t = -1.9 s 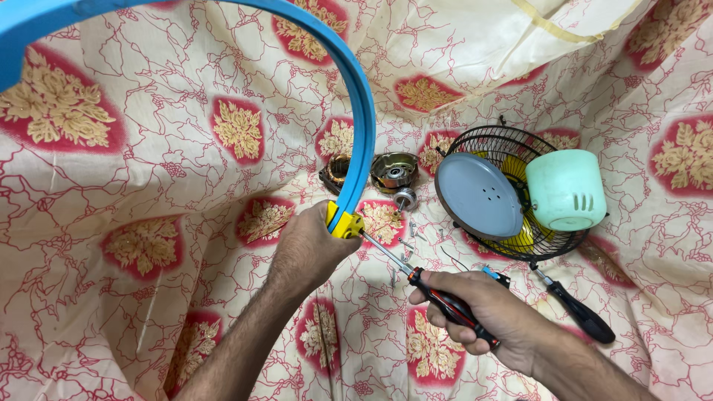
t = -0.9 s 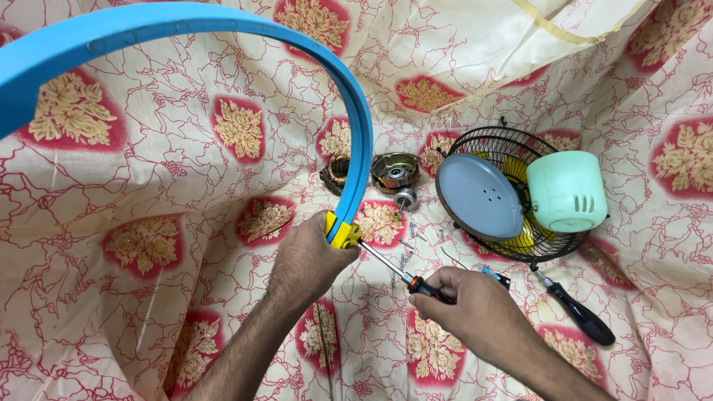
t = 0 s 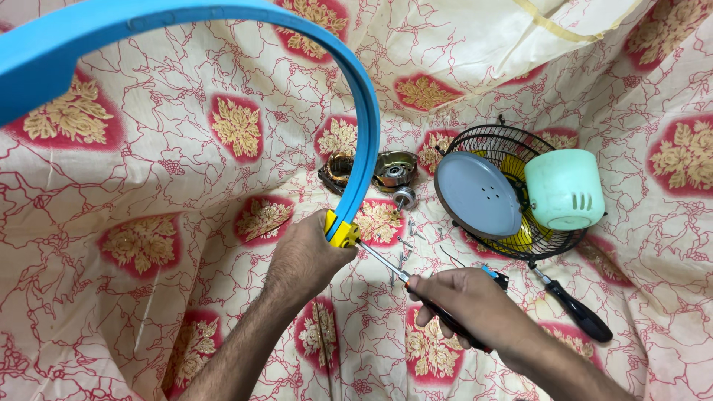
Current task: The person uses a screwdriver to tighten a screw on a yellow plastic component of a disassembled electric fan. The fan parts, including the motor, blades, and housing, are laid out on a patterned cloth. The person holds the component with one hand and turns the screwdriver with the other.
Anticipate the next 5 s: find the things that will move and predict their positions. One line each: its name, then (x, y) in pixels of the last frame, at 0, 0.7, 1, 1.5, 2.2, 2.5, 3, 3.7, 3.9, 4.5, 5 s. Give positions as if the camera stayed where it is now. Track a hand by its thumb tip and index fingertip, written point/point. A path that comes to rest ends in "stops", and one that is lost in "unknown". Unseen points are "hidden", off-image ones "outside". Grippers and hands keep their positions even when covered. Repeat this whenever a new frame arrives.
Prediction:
curved blue fan arm with yellow bracket: (334, 48) (319, 59) (302, 54) (319, 45) (306, 39) (302, 54) (320, 66) (316, 73) (312, 73) (298, 59) (327, 62)
red and black screwdriver: (421, 292) (422, 284) (429, 287) (427, 279) (428, 282) (424, 275) (423, 298) stops
left hand: (355, 253)/(338, 236) (354, 252)/(337, 236) (356, 241)/(336, 221) (357, 240)/(336, 224) (354, 237)/(331, 220) (353, 244)/(331, 228) (353, 259)/(336, 243) (355, 261)/(336, 246) (356, 261)/(334, 245) (358, 254)/(338, 237) (358, 265)/(338, 251)
right hand: (415, 286)/(424, 316) (414, 293)/(426, 295) (438, 274)/(433, 290) (417, 292)/(433, 295) (433, 267)/(419, 295) (419, 293)/(437, 284) (414, 292)/(420, 318) (419, 285)/(415, 311) (418, 288)/(420, 313) (439, 279)/(431, 302) (425, 308)/(432, 327)

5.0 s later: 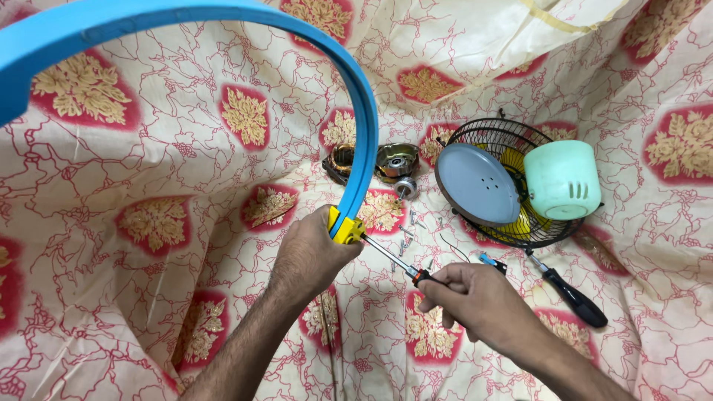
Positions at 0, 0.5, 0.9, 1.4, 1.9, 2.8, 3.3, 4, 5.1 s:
curved blue fan arm with yellow bracket: (332, 49) (304, 75) (318, 71) (339, 65) (327, 72) (318, 79) (333, 74) (331, 69) (336, 74)
red and black screwdriver: (426, 281) (430, 302) (433, 309) (434, 309) (430, 292) (430, 291) (436, 298) (435, 299) (430, 300)
left hand: (360, 247)/(341, 233) (360, 252)/(342, 236) (364, 257)/(345, 238) (367, 259)/(350, 243) (364, 258)/(345, 240) (363, 261)/(342, 242) (369, 255)/(352, 239) (366, 254)/(347, 238) (364, 261)/(347, 244)
right hand: (424, 288)/(431, 306) (441, 290)/(430, 315) (440, 297)/(428, 321) (437, 292)/(427, 326) (424, 303)/(437, 312) (426, 305)/(440, 307) (432, 298)/(438, 328) (442, 287)/(427, 315) (419, 311)/(430, 305)

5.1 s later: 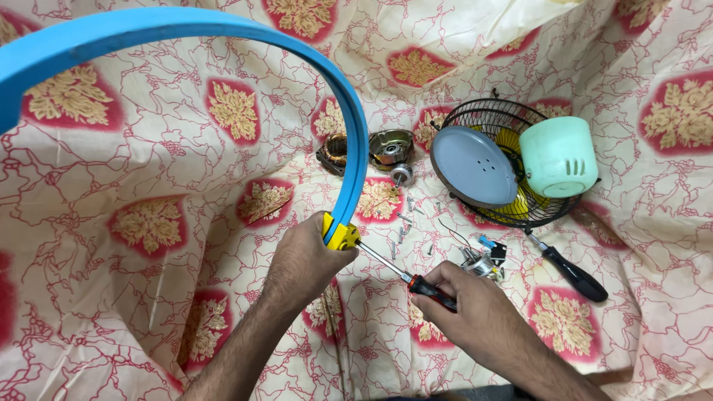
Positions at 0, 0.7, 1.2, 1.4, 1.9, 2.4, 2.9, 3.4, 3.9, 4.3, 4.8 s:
curved blue fan arm with yellow bracket: (317, 61) (321, 68) (317, 66) (310, 66) (310, 62) (299, 52) (324, 21) (312, 33) (319, 36) (339, 32) (338, 40)
red and black screwdriver: (423, 288) (431, 284) (429, 292) (428, 280) (427, 290) (428, 278) (427, 273) (428, 273) (427, 265) (429, 287) (427, 285)
left hand: (356, 253)/(338, 236) (360, 256)/(341, 237) (360, 254)/(342, 238) (361, 251)/(343, 233) (357, 250)/(339, 234) (354, 242)/(332, 226) (358, 242)/(336, 225) (360, 240)/(340, 226) stops
right hand: (412, 300)/(424, 293) (422, 297)/(436, 295) (423, 288)/(435, 316) (420, 294)/(438, 292) (422, 283)/(428, 310) (439, 262)/(430, 284) (419, 287)/(439, 284) (419, 264)/(426, 295) (415, 277)/(437, 266) (433, 271)/(422, 293) (430, 271)/(410, 294)

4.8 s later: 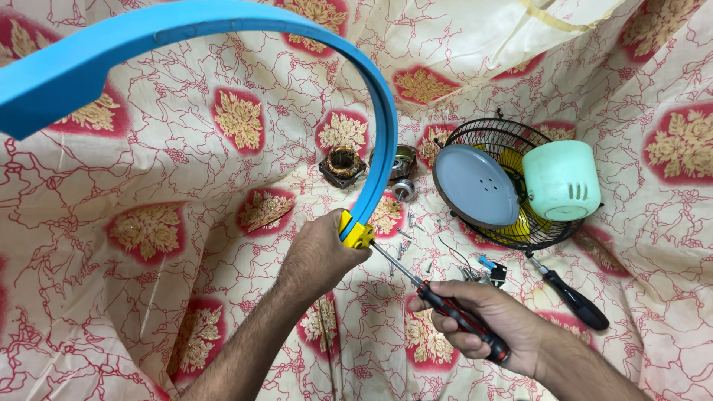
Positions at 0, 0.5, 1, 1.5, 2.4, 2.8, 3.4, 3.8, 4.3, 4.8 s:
curved blue fan arm with yellow bracket: (353, 56) (345, 61) (348, 71) (327, 80) (329, 83) (325, 83) (332, 87) (324, 85) (324, 87) (317, 93)
red and black screwdriver: (436, 301) (433, 291) (440, 299) (429, 293) (434, 303) (426, 291) (424, 291) (427, 293) (431, 305) (426, 292)
left hand: (368, 255)/(350, 238) (365, 251)/(347, 236) (372, 255)/(356, 237) (367, 255)/(348, 241) (369, 263)/(349, 247) (364, 261)/(346, 245) (364, 259)/(347, 244) (363, 256)/(345, 243) (365, 264)/(347, 249) (360, 269)/(340, 253)
right hand: (439, 286)/(418, 309) (432, 281)/(430, 308) (445, 285)/(437, 307) (429, 287)/(429, 315) (442, 288)/(428, 319) (420, 293)/(428, 317) (422, 302)/(436, 309) (427, 274)/(417, 306) (435, 290)/(415, 318) (425, 301)/(433, 323)

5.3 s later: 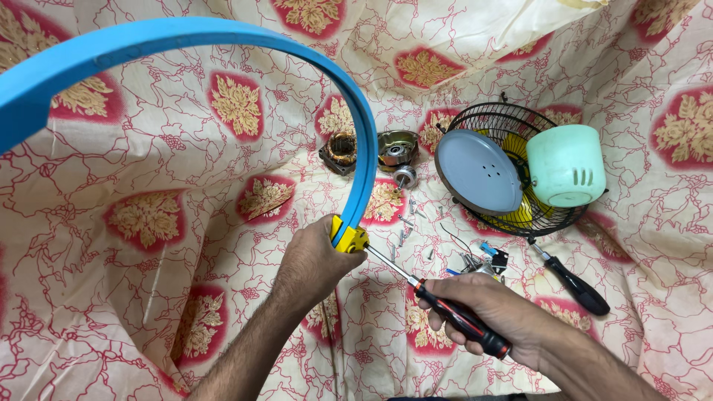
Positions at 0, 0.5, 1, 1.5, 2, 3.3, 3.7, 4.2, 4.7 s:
curved blue fan arm with yellow bracket: (329, 68) (316, 62) (316, 67) (333, 68) (324, 62) (310, 68) (305, 69) (303, 82) (306, 85)
red and black screwdriver: (433, 299) (429, 287) (429, 290) (430, 296) (424, 284) (421, 281) (421, 281) (418, 285) (423, 294)
left hand: (364, 257)/(349, 242) (358, 251)/(338, 235) (363, 252)/(342, 234) (363, 253)/(345, 237) (359, 252)/(341, 236) (355, 249)/(335, 232) (352, 244)/(334, 228) (352, 255)/(332, 238) (350, 257)/(331, 243)
right hand: (429, 282)/(430, 309) (433, 278)/(431, 301) (435, 280)/(427, 307) (430, 278)/(423, 311) (410, 295)/(422, 307) (412, 286)/(428, 303) (425, 275)/(422, 287) (420, 285)/(429, 319) (413, 278)/(421, 316)

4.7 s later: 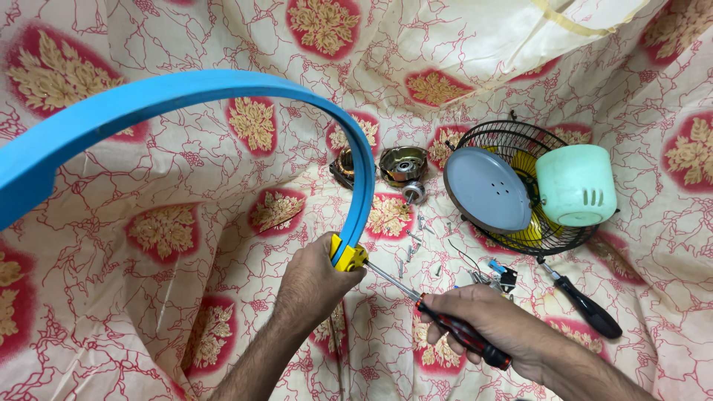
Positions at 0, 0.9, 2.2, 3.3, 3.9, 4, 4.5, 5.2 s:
curved blue fan arm with yellow bracket: (324, 105) (336, 98) (338, 94) (331, 100) (324, 104) (322, 108) (329, 105) (338, 102)
red and black screwdriver: (436, 313) (438, 307) (437, 304) (437, 314) (436, 307) (435, 306) (434, 294) (430, 295)
left hand: (363, 273)/(344, 258) (366, 269)/(351, 252) (373, 270)/(355, 250) (370, 270)/(350, 246) (371, 269)/(351, 243) (370, 267)/(351, 243) (369, 262)/(345, 232) (365, 265)/(349, 238)
right hand: (426, 296)/(434, 335) (440, 295)/(434, 320) (428, 313)/(433, 321) (442, 299)/(427, 325) (434, 292)/(434, 323) (430, 295)/(435, 330) (423, 302)/(437, 309) (424, 309)/(442, 307)

